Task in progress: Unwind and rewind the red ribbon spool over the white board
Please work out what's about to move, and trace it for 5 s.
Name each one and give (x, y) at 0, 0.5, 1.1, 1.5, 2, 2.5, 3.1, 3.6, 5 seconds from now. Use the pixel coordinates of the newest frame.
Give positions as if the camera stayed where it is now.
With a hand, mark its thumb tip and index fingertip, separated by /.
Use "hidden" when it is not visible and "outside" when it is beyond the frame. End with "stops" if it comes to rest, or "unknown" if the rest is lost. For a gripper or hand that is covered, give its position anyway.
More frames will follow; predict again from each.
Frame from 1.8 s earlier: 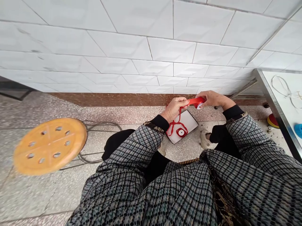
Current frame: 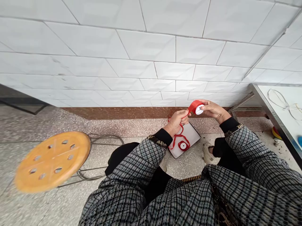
wide red ribbon spool: (197, 108) (195, 105) (191, 104) (193, 105) (189, 109) (195, 117) (194, 116) (193, 114) (191, 111)
left hand: (191, 108)/(190, 116) (190, 105)/(187, 114) (185, 100)/(181, 114) (187, 103)/(181, 116) (186, 104)/(180, 118) (195, 117)/(185, 123) (192, 115)/(185, 120) (191, 113)/(187, 119) (189, 110)/(187, 116)
right hand: (200, 109)/(194, 103) (197, 105)/(192, 99) (196, 106)/(188, 97) (198, 108)/(189, 98) (191, 114)/(186, 107) (196, 123)/(190, 117) (195, 123)/(190, 115) (194, 118)/(190, 111) (194, 116)/(189, 105)

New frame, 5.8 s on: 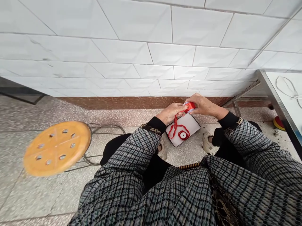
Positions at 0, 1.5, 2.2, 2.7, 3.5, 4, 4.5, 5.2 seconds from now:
wide red ribbon spool: (190, 107) (192, 102) (189, 102) (189, 104) (252, 68) outside outside outside
left hand: (192, 106)/(186, 109) (189, 104)/(185, 108) (189, 100)/(178, 110) (190, 101)/(180, 111) (181, 127)/(180, 127) unknown
right hand: (190, 113)/(184, 105) (194, 107)/(190, 97) (191, 107)/(187, 95) (189, 110)/(185, 98) (251, 64)/(251, 56) outside outside (290, 89)/(273, 78)

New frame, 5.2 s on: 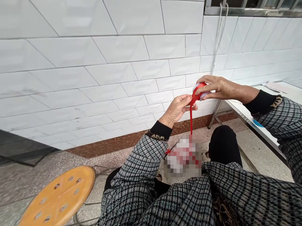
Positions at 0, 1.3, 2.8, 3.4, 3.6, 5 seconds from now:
wide red ribbon spool: (201, 92) (191, 109) (182, 110) (182, 111) (181, 111) (183, 122)
left hand: (194, 95)/(195, 100) (185, 112)/(181, 117) (177, 113)/(176, 118) (178, 112)/(178, 119) (178, 112)/(178, 120) (180, 122)/(178, 128)
right hand: (201, 99)/(194, 97) (190, 113)/(185, 99) (184, 109)/(180, 103) (183, 109)/(180, 104) (183, 109)/(179, 105) (185, 128)/(179, 122)

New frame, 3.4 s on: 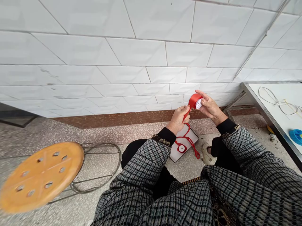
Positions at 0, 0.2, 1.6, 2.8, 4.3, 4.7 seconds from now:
wide red ribbon spool: (196, 102) (195, 102) (193, 115) (194, 107) (191, 115) (196, 114)
left hand: (192, 104)/(189, 111) (192, 103)/(188, 112) (191, 116)/(186, 122) (187, 110)/(187, 117) (189, 114)/(186, 121) (189, 117)/(183, 121)
right hand: (201, 101)/(194, 91) (199, 100)/(194, 92) (194, 123)/(188, 114) (197, 110)/(191, 102) (192, 122)/(189, 112) (196, 120)/(193, 112)

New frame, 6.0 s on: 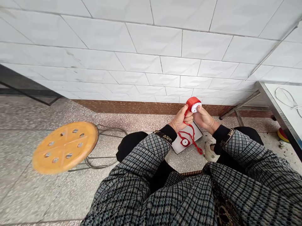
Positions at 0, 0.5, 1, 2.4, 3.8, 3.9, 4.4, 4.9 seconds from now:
wide red ribbon spool: (194, 105) (194, 107) (202, 113) (206, 109) (200, 104) (200, 103) (197, 105) (193, 107)
left hand: (191, 100)/(187, 113) (192, 105)/(188, 115) (198, 114)/(192, 120) (195, 112)/(189, 117) (192, 105)/(192, 115) (192, 105)/(191, 115) (194, 106)/(187, 115) (189, 102)/(184, 116)
right hand: (197, 106)/(190, 106) (194, 113)/(190, 104) (203, 119)/(196, 112) (206, 115)/(201, 106) (203, 105)/(196, 97) (204, 105)/(196, 97) (203, 106)/(190, 98) (195, 109)/(189, 103)

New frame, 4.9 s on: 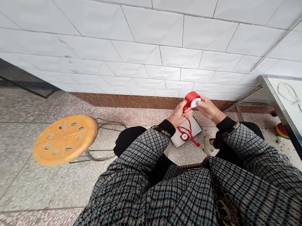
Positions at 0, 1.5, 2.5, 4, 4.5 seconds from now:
wide red ribbon spool: (193, 100) (198, 106) (199, 104) (197, 108) (201, 107)
left hand: (190, 96)/(184, 110) (193, 108)/(188, 114) (193, 107)/(189, 114) (195, 106)/(186, 116) (195, 108)/(187, 114)
right hand: (195, 103)/(189, 96) (200, 112)/(197, 103) (202, 109)/(198, 99) (200, 114)/(194, 104) (211, 112)/(196, 105)

